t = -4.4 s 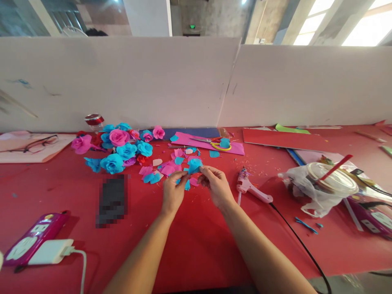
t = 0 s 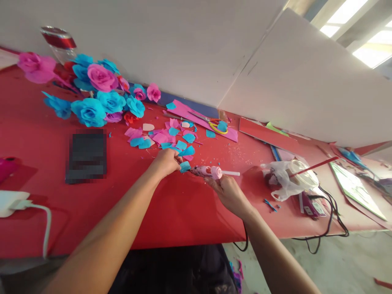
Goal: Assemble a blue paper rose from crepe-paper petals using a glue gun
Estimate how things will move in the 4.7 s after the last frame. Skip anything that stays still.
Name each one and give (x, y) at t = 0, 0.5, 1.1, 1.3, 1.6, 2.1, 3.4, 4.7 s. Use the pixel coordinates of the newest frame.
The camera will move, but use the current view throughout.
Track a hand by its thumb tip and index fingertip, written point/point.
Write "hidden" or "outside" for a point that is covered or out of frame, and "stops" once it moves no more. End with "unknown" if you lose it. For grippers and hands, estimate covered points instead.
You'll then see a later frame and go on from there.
small blue paper rose on a stem: (184, 167) (184, 166) (187, 163) (191, 164) (191, 155) (195, 136) (196, 143) (200, 147)
pink hot glue gun: (211, 172) (214, 169) (240, 170) stops
left hand: (178, 168)/(180, 164) (178, 168)/(180, 164) (185, 165)/(186, 159) (189, 166)/(190, 159) (192, 159)/(188, 149) (192, 144)/(190, 149) (193, 149)/(194, 150) (195, 151)/(199, 157)
right hand: (206, 177)/(202, 179) (209, 172)/(207, 177) (242, 170)/(234, 160) (203, 164)/(196, 156) (197, 153)/(193, 156) (213, 141)/(207, 144) (206, 150)/(206, 141) (200, 151)/(214, 126)

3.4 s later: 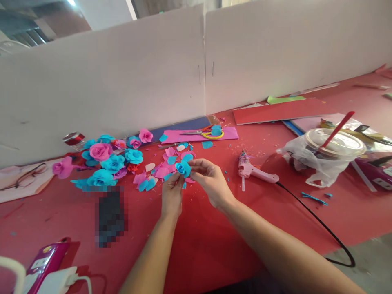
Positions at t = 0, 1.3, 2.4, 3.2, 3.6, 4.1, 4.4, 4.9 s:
small blue paper rose on a stem: (183, 169) (187, 172) (182, 170) (193, 175) (190, 172) (191, 172) (183, 165) (183, 166)
right hand: (192, 174)/(189, 165) (184, 179)/(190, 148) (188, 169)/(187, 157) (195, 160)/(189, 159) (197, 162)/(194, 155) (197, 168)/(195, 155) (190, 174)/(188, 169) (183, 177)/(185, 171)

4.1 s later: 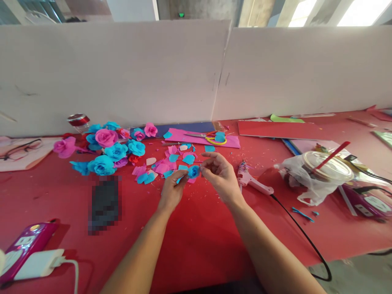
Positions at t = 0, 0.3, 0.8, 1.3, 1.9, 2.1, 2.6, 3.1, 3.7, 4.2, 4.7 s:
small blue paper rose on a stem: (194, 172) (188, 164) (189, 165) (191, 165) (189, 168) (191, 170) (190, 164) (193, 166) (204, 189) (204, 210) (204, 210)
pink hot glue gun: (251, 180) (251, 180) (251, 180) (251, 180) (251, 180) (251, 180) (251, 180) (251, 180) (256, 185) (241, 199) (229, 201)
left hand: (190, 175)/(192, 174) (186, 172)/(190, 170) (187, 175)/(194, 172) (188, 176)/(193, 174) (188, 174)/(190, 170) (191, 175)/(192, 172) (189, 176)/(188, 170) (188, 173)/(188, 169) (196, 192)/(197, 190) (194, 204)/(198, 207) (192, 203)/(194, 205)
right hand: (203, 169)/(203, 157) (195, 173)/(194, 169) (188, 175)/(190, 170) (190, 174)/(191, 171) (199, 169)/(194, 171) (200, 169)/(199, 171) (205, 165)/(204, 167) (253, 184)/(249, 173) (254, 190)/(253, 186) (241, 208)/(247, 219) (231, 208)/(243, 216)

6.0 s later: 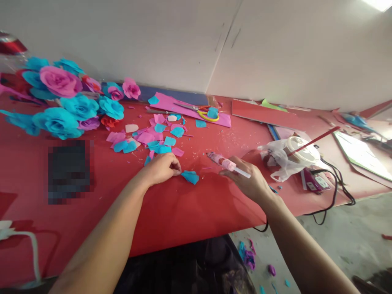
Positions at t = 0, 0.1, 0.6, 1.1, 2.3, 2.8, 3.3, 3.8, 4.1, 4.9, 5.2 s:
small blue paper rose on a stem: (190, 176) (190, 167) (177, 127) (184, 131) (183, 133) (183, 135) (184, 136) (180, 141) (174, 137) (184, 132) (182, 131)
pink hot glue gun: (225, 164) (231, 159) (235, 158) stops
left hand: (179, 171)/(179, 174) (179, 164)/(179, 166) (175, 139)/(172, 139) (182, 143)/(181, 144) (180, 143)/(176, 144) (179, 144)/(176, 145) (182, 146)/(181, 145) (182, 147)/(180, 143) (177, 143)/(174, 141) (184, 146)/(182, 143) (184, 146)/(180, 144)
right hand: (223, 170)/(230, 171) (233, 165)/(235, 163) (184, 143)/(179, 142) (187, 139)/(185, 142) (184, 144)/(180, 145) (183, 145)/(178, 143) (184, 145)/(181, 143) (182, 150)/(181, 141) (191, 147)/(186, 142) (189, 143)/(186, 143) (190, 144)/(188, 142)

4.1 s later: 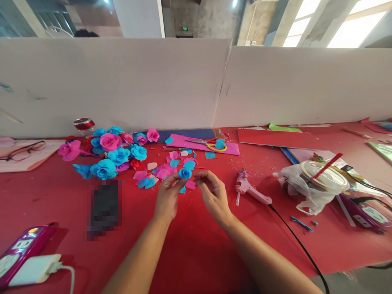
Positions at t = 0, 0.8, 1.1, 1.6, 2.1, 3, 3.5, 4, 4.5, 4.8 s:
small blue paper rose on a stem: (185, 174) (193, 169) (191, 169) (191, 169) (189, 177) (151, 163) (156, 166) (161, 168) (166, 171) (160, 170)
blue crepe-paper petal: hidden hidden hidden hidden hidden (179, 186) (187, 174) stops
blue crepe-paper petal: hidden hidden hidden hidden hidden hidden hidden (191, 177) (188, 196) (188, 196)
left hand: (188, 179)/(185, 177) (194, 181)/(192, 178) (194, 181)/(191, 179) (195, 184)/(192, 181) (191, 180)/(190, 178) (152, 170)/(148, 169) unknown
right hand: (199, 182)/(194, 178) (198, 178)/(195, 178) (199, 179)/(197, 178) (196, 181)/(192, 179) (208, 173)/(204, 183) (189, 187)/(186, 188) (194, 180)/(194, 183) (196, 175)/(193, 179) (188, 177)/(188, 185) (190, 177)/(189, 180)

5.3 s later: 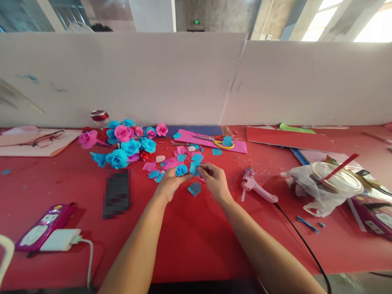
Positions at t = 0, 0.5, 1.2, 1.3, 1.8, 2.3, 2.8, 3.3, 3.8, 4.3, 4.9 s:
small blue paper rose on a stem: (181, 171) (186, 159) (190, 159) (192, 160) (196, 163) (197, 166) (197, 165) (195, 162) (186, 162) (187, 160) (181, 170)
blue crepe-paper petal: (195, 168) (209, 158) (194, 171) (193, 170) (196, 170) (198, 175) (195, 174) (198, 166) (198, 165) (200, 171) (198, 181)
left hand: (194, 176)/(191, 173) (188, 167)/(185, 169) (193, 169)/(191, 167) (194, 170)/(193, 168) (198, 173)/(199, 169) (196, 172)/(195, 169) (195, 172)/(193, 169) (192, 170)/(190, 169) (197, 172)/(195, 170) (193, 170)/(192, 169) (202, 178)/(198, 178)
right hand: (198, 168)/(196, 169) (211, 162)/(215, 162) (198, 172)/(200, 170) (196, 173)/(198, 171) (197, 171)/(201, 169) (200, 172)/(200, 168) (199, 173)/(199, 168) (199, 171)/(203, 164) (203, 166)/(206, 167) (203, 169)/(203, 173) (218, 176)/(213, 174)

